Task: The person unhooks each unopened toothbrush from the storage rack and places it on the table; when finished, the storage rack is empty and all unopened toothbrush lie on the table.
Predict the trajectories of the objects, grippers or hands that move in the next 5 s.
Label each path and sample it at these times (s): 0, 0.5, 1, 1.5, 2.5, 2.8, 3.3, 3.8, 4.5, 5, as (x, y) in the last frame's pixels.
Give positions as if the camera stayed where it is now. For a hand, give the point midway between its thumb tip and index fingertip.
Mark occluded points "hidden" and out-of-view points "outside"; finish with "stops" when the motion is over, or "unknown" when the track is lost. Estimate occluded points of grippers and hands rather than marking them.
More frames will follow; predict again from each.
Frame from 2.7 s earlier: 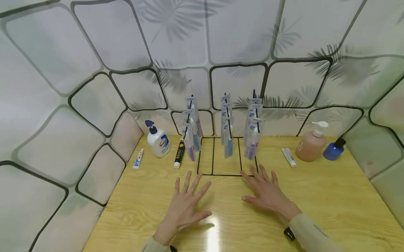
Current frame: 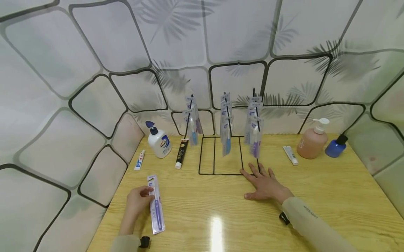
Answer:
packaged purple toothbrush: (156, 204) (160, 186) stops
packaged blue toothbrush: (193, 130) (193, 130) (193, 130) (203, 133) (173, 201) (170, 203) (175, 211) stops
packaged purple toothbrush: (196, 117) (196, 117) (196, 117) (196, 117) (196, 117) (196, 117) (196, 117) (196, 117) (202, 119) (209, 153)
left hand: (153, 194) (157, 177) (190, 139) (198, 135) (167, 195) (164, 196) (163, 193) (186, 138) (198, 119) (200, 151)

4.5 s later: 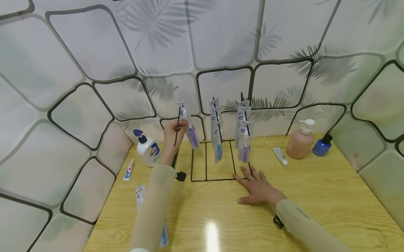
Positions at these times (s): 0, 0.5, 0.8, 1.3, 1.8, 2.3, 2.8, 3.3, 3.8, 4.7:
packaged purple toothbrush: (189, 126) (196, 162) (181, 201) (174, 218) (171, 231) stops
packaged blue toothbrush: (217, 143) (217, 143) (217, 143) (217, 143) (217, 143) (217, 143) (217, 143) (217, 143) (214, 141) (253, 183)
left hand: (188, 125) (191, 157) (174, 190) (168, 206) (170, 200) (208, 190) unknown

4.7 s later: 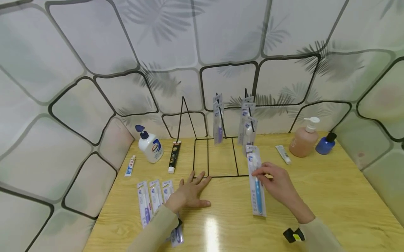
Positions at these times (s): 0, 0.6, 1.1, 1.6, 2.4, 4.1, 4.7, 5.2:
packaged blue toothbrush: (256, 181) (276, 202) (279, 217) stops
packaged purple toothbrush: (218, 125) (218, 125) (218, 125) (218, 125) (219, 140) (292, 208) stops
packaged blue toothbrush: (218, 100) (218, 100) (218, 100) (218, 100) (218, 100) (218, 100) (218, 100) (218, 116)
right hand: (254, 175) (275, 191) (251, 176) (216, 133) (218, 141) unknown

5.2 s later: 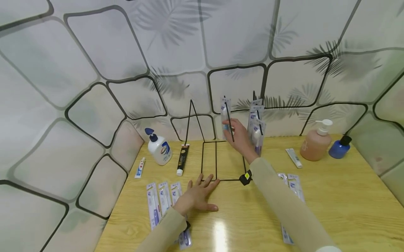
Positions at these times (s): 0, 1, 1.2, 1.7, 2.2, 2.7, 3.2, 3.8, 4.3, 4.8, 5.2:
packaged blue toothbrush: (226, 119) (250, 176) (279, 193) (316, 214) stops
packaged purple toothbrush: (259, 138) (259, 138) (259, 138) (259, 138) (259, 138) (259, 138) (267, 144) (323, 192) (329, 214) (330, 219) (330, 219)
right hand: (223, 126) (250, 177) (279, 188) (314, 202) unknown

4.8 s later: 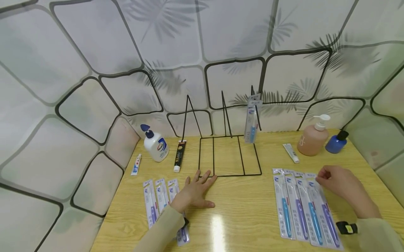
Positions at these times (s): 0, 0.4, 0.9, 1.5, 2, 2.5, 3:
packaged blue toothbrush: (252, 122) (252, 122) (258, 126) (327, 175) (341, 210) (336, 201) (336, 201)
right hand: (315, 178) (267, 135) (257, 128) (323, 167) (335, 197) (315, 171) (256, 128)

